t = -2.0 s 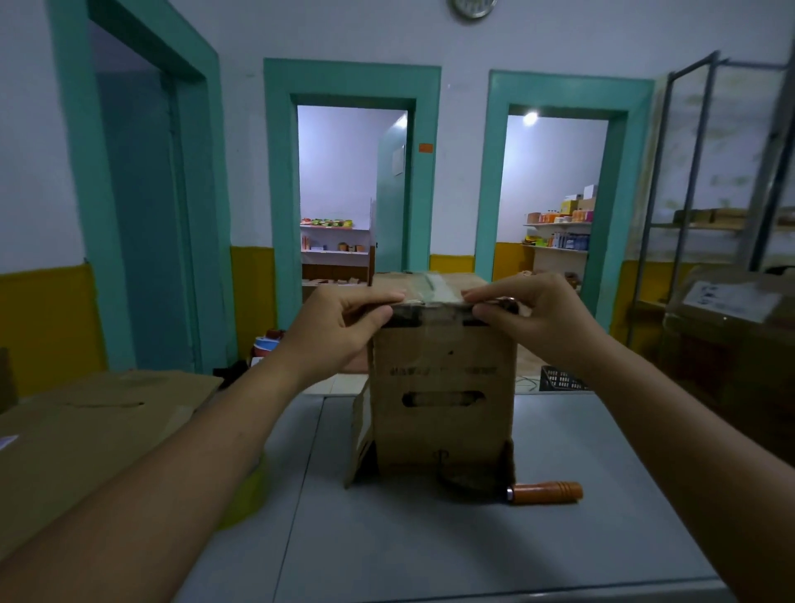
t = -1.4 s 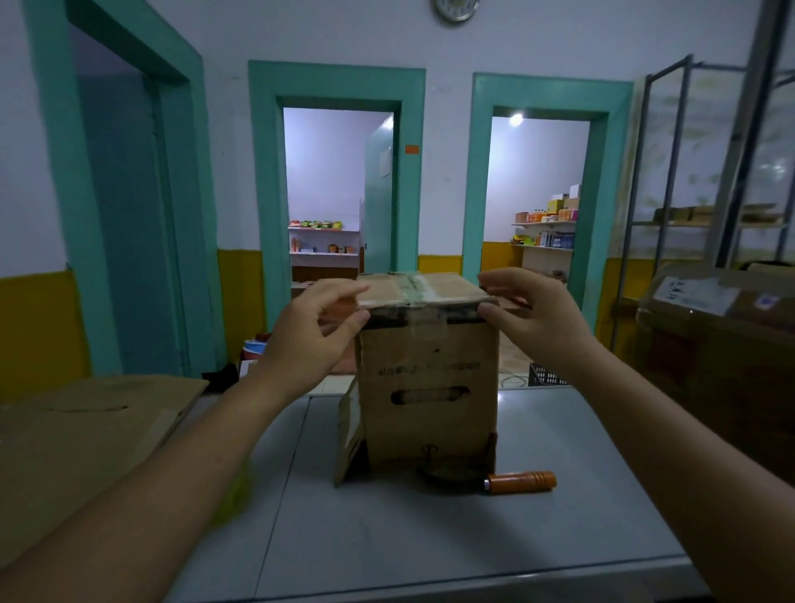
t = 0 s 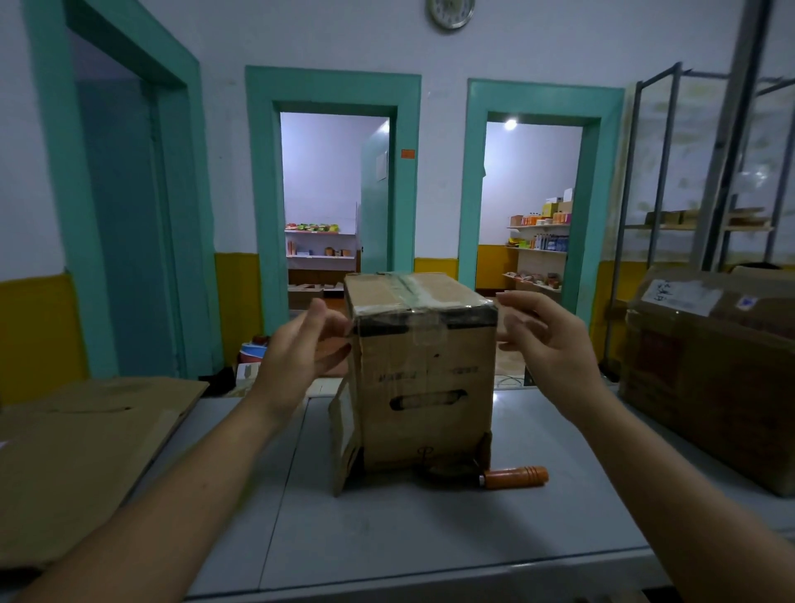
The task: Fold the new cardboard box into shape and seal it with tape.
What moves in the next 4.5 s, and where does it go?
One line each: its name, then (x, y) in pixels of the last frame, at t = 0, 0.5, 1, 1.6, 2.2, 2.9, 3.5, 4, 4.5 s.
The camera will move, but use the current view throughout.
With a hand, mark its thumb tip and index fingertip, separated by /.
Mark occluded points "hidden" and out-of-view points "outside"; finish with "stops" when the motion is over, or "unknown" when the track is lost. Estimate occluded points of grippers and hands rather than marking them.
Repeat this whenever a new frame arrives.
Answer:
small brown cardboard box: (420, 379) (420, 380) (420, 378) (420, 379) (403, 267) (381, 384) stops
left hand: (327, 304)/(352, 327) (348, 323)/(367, 304) (361, 321)/(364, 306) (368, 334)/(365, 304) (339, 289)/(347, 270) (350, 432)/(331, 393) (338, 426)/(308, 386) (353, 324)/(360, 316) (360, 342)/(358, 329)
right hand: (510, 321)/(501, 298) (503, 325)/(491, 296) (483, 324)/(486, 299) (479, 336)/(486, 299) (469, 288)/(471, 271) (417, 432)/(430, 397) (426, 409)/(426, 395) (366, 316)/(366, 312) (373, 319)/(376, 311)

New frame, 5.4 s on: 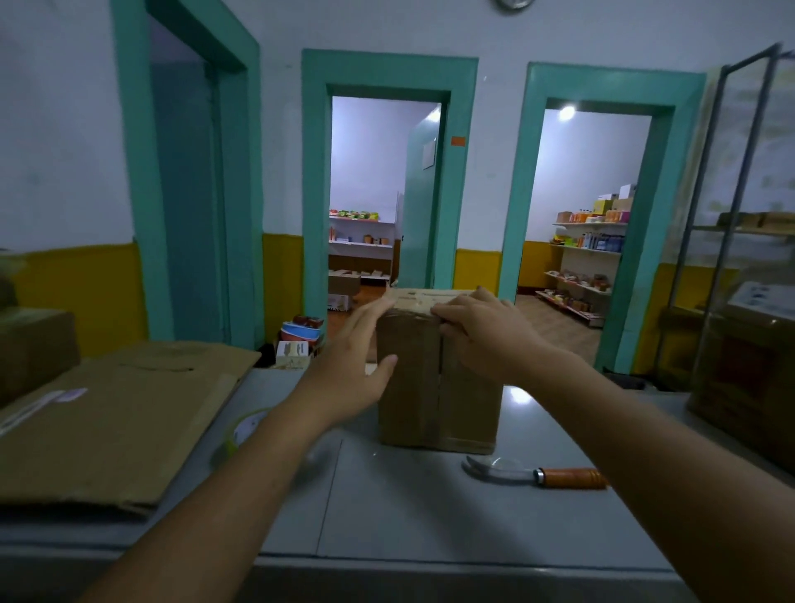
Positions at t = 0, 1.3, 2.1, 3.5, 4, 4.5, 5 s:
yellow-green roll of packing tape: (248, 433) (269, 447) (318, 420) (338, 302) (351, 288) (358, 282) (353, 287)
left hand: (398, 356)/(396, 294) (285, 476)/(279, 450) (351, 414)/(326, 413) (358, 315)/(333, 309) (366, 301)/(343, 293) (375, 299)/(352, 289) (372, 302)/(347, 294)
right hand: (442, 323)/(427, 306) (312, 439)/(308, 438) (482, 384)/(479, 390) (532, 322)/(532, 318) (517, 311)/(520, 302) (510, 307)/(515, 295) (502, 314)/(527, 287)

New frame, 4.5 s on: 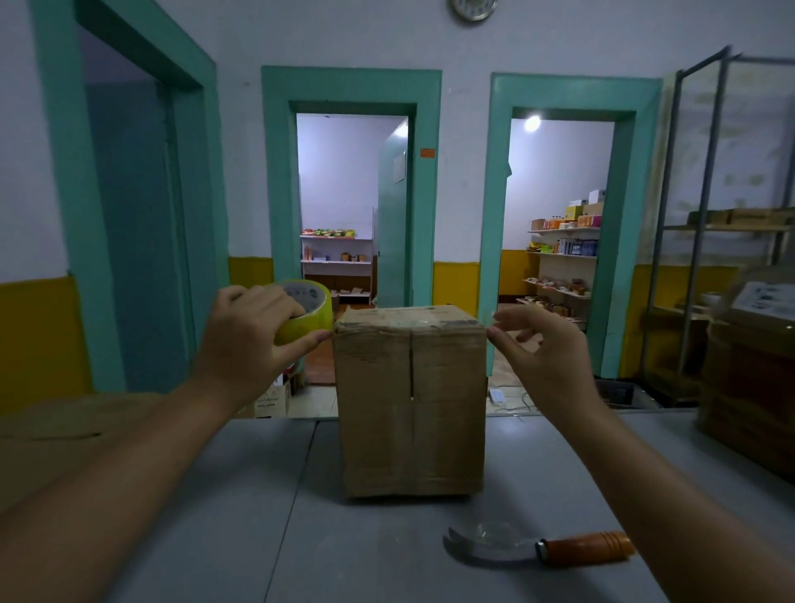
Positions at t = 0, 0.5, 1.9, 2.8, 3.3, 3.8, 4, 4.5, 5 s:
small brown cardboard box: (411, 400) (411, 400) (421, 406) (413, 376) (387, 385) (381, 399) (376, 401) stops
yellow-green roll of packing tape: (301, 312) (296, 318) (314, 364) (226, 512) (299, 436) (327, 397) (317, 385) (310, 393) (313, 399)
curved knife with orange wooden handle: (545, 550) (545, 550) (545, 550) (545, 550) (545, 550) (545, 550) (543, 546) (542, 437) (372, 321)
left hand: (323, 332)/(295, 321) (320, 336)/(291, 327) (345, 382)/(310, 370) (265, 428)/(244, 289) (318, 355)/(328, 311) (332, 380)/(318, 301) (324, 376)/(318, 299) (319, 379)/(321, 300) (311, 368)/(315, 298)
right hand: (490, 331)/(494, 315) (480, 340)/(508, 304) (454, 412)/(475, 348) (401, 298)/(381, 275) (354, 280)/(365, 264) (549, 410)/(550, 414) (576, 581)/(554, 539) (568, 451)/(541, 453) (384, 328)/(385, 328)

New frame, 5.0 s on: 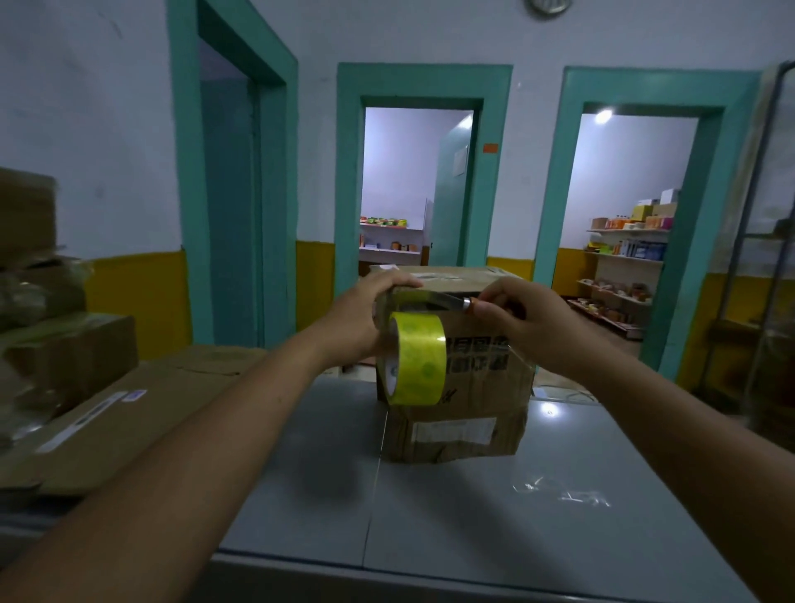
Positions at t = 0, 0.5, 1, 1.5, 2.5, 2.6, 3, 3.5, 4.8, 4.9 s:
small brown cardboard box: (460, 363) (458, 363) (458, 362) (458, 362) (457, 360) (456, 360) (453, 359) (444, 360) stops
yellow-green roll of packing tape: (415, 358) (418, 358) (421, 363) (421, 364) (408, 396) (407, 397) (406, 394) (320, 412) (315, 447) (315, 447)
curved knife with orange wooden handle: (467, 303) (465, 306) (470, 312) (463, 321) (539, 488) stops
left hand: (414, 335)/(420, 283) (418, 340)/(421, 281) (419, 345)/(422, 285) (420, 347)/(422, 285) (426, 360)/(422, 283) (426, 359)/(423, 284) (424, 354)/(420, 275) (332, 388)/(340, 335) (395, 315)/(387, 282) (397, 309)/(391, 286)
right hand: (477, 309)/(475, 310) (479, 314)/(474, 310) (484, 318)/(477, 315) (476, 327)/(470, 325) (519, 406)/(514, 392) (477, 320)/(474, 316) (417, 303)/(418, 287) (417, 298)/(418, 283) (513, 307)/(507, 286) (533, 303)/(515, 287)

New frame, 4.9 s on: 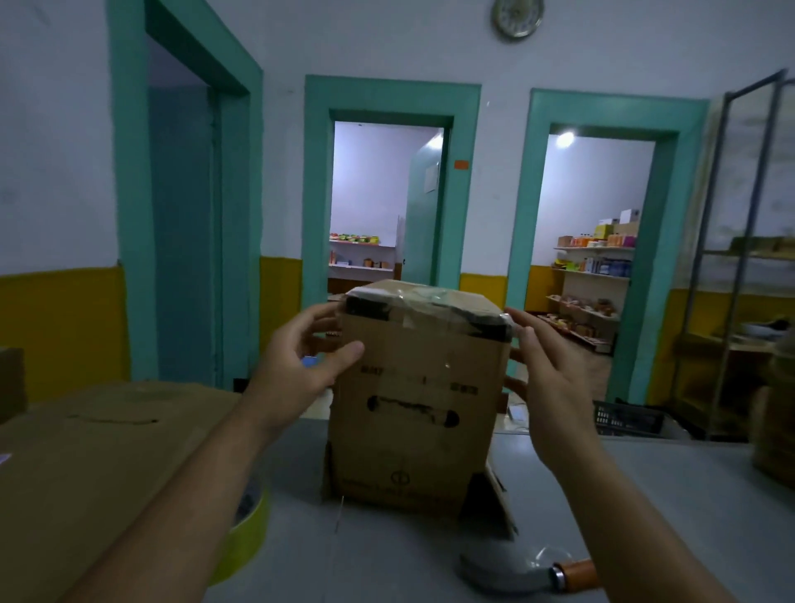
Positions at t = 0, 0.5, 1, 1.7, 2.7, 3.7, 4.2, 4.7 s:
small brown cardboard box: (416, 395) (419, 404) (423, 411) (427, 410) (423, 406) (409, 401) (407, 408) (405, 412)
left hand: (359, 337)/(352, 307) (337, 316)/(338, 317) (341, 327)/(333, 302) (352, 327)/(358, 319) (351, 322)/(345, 316) (420, 321)/(424, 307) (414, 341)/(420, 315) (415, 377)/(420, 321)
right hand: (530, 327)/(507, 307) (535, 335)/(510, 311) (530, 354)/(522, 323) (542, 361)/(526, 341) (532, 362)/(528, 341) (451, 335)/(444, 311) (449, 349)/(448, 325) (444, 369)/(447, 328)

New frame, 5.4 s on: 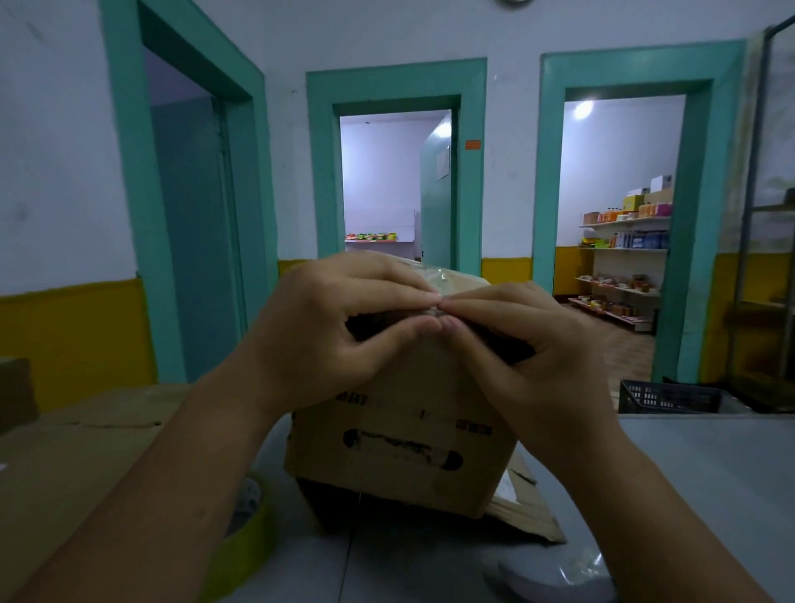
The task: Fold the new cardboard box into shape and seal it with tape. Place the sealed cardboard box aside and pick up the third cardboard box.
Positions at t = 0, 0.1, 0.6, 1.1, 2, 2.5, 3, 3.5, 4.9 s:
small brown cardboard box: (407, 398) (405, 398) (406, 392) (398, 387) (425, 388) (464, 289) (491, 286) (781, 299) outside
left hand: (432, 318)/(434, 291) (431, 323)/(435, 294) (393, 295)/(403, 286) (426, 197)/(439, 227) (380, 268)/(374, 307) (353, 304)/(387, 296) (405, 352)/(409, 317) (666, 392)/(619, 311) outside/(776, 365)
right hand: (450, 323)/(442, 299) (445, 326)/(438, 305) (464, 324)/(460, 290) (457, 337)/(449, 312) (510, 303)/(488, 320) (572, 308)/(542, 290) (560, 316)/(546, 335) outside outside

